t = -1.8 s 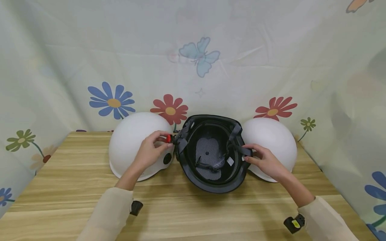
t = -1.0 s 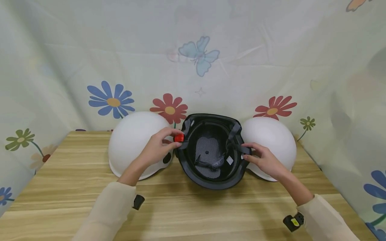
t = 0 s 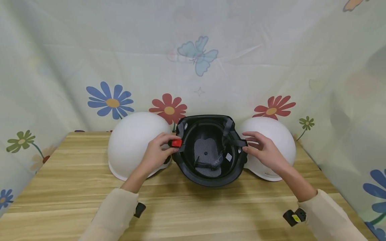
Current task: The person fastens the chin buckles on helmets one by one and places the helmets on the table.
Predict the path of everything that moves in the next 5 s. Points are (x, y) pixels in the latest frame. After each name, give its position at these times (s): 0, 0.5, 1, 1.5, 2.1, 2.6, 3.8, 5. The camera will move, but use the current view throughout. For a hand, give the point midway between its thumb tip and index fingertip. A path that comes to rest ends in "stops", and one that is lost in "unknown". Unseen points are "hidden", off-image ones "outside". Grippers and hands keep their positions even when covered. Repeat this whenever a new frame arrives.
black helmet: (209, 151) (209, 152) (211, 154) (213, 155) (215, 157) (213, 156) (211, 148) (212, 147)
left hand: (176, 143) (176, 146) (179, 149) (182, 152) (184, 156) (181, 155) (183, 150) (194, 151)
right hand: (237, 141) (222, 152) (209, 160) (204, 162) (201, 167) (201, 166) (213, 156) (206, 154)

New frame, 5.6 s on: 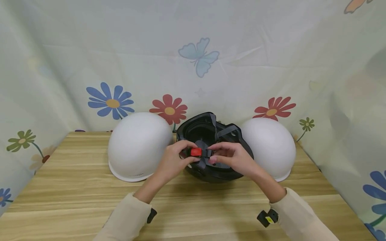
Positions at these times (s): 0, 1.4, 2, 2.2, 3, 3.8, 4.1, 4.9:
left hand: (194, 152) (193, 150) (194, 148) (196, 149) (191, 152) (184, 158) (179, 153) (175, 150)
right hand: (206, 154) (208, 153) (206, 152) (204, 153) (215, 152) (237, 144) (241, 145) (240, 154)

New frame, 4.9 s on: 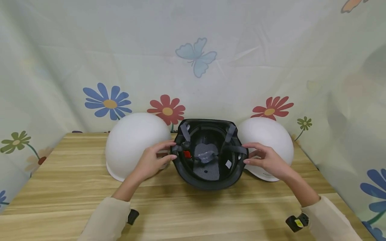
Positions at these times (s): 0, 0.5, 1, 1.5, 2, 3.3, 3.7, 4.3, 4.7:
black helmet: (209, 154) (202, 150) (199, 149) (200, 148) (199, 147) (213, 147) (213, 147) (210, 146) (207, 144)
left hand: (173, 150) (181, 153) (203, 175) (201, 179) (200, 179) (194, 158) (188, 152) (188, 154) (180, 147)
right hand: (238, 154) (230, 153) (228, 152) (229, 152) (229, 151) (237, 145) (237, 148) (230, 151) (231, 148)

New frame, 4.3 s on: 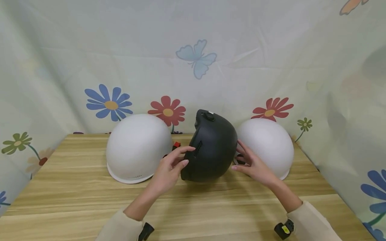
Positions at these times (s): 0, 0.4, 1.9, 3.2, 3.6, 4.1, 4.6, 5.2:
black helmet: (210, 147) (207, 144) (201, 149) (198, 151) (200, 153) (202, 154) (204, 155) (205, 158)
left hand: (188, 154) (180, 147) (172, 149) (172, 152) (175, 153) (178, 155) (180, 158) (180, 161)

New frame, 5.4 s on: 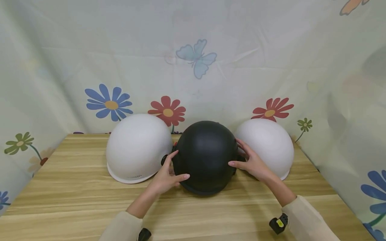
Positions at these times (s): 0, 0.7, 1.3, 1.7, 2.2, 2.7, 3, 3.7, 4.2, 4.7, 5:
left hand: (180, 161) (179, 164) (178, 161) (177, 158) (175, 159) (167, 163) (156, 166) (129, 168) (112, 161) (107, 160) (107, 160)
right hand: (227, 149) (225, 150) (225, 148) (223, 145) (223, 145) (225, 149) (224, 150) (210, 151) (195, 158) (178, 163) (171, 162)

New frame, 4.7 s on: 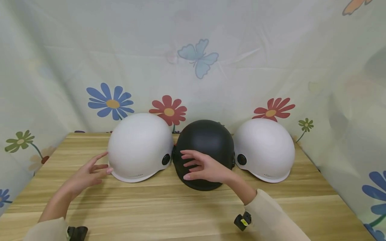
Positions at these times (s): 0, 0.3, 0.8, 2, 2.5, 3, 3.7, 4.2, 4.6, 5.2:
white helmet: (140, 147) (140, 147) (140, 147) (140, 147) (140, 147) (139, 147) (137, 145) (135, 143) (136, 142) (137, 140)
left hand: (108, 159) (108, 159) (109, 158) (109, 158) (109, 159) (108, 160) (105, 158) (103, 154) (104, 151) (104, 145)
right hand: (180, 163) (173, 162) (165, 156) unknown

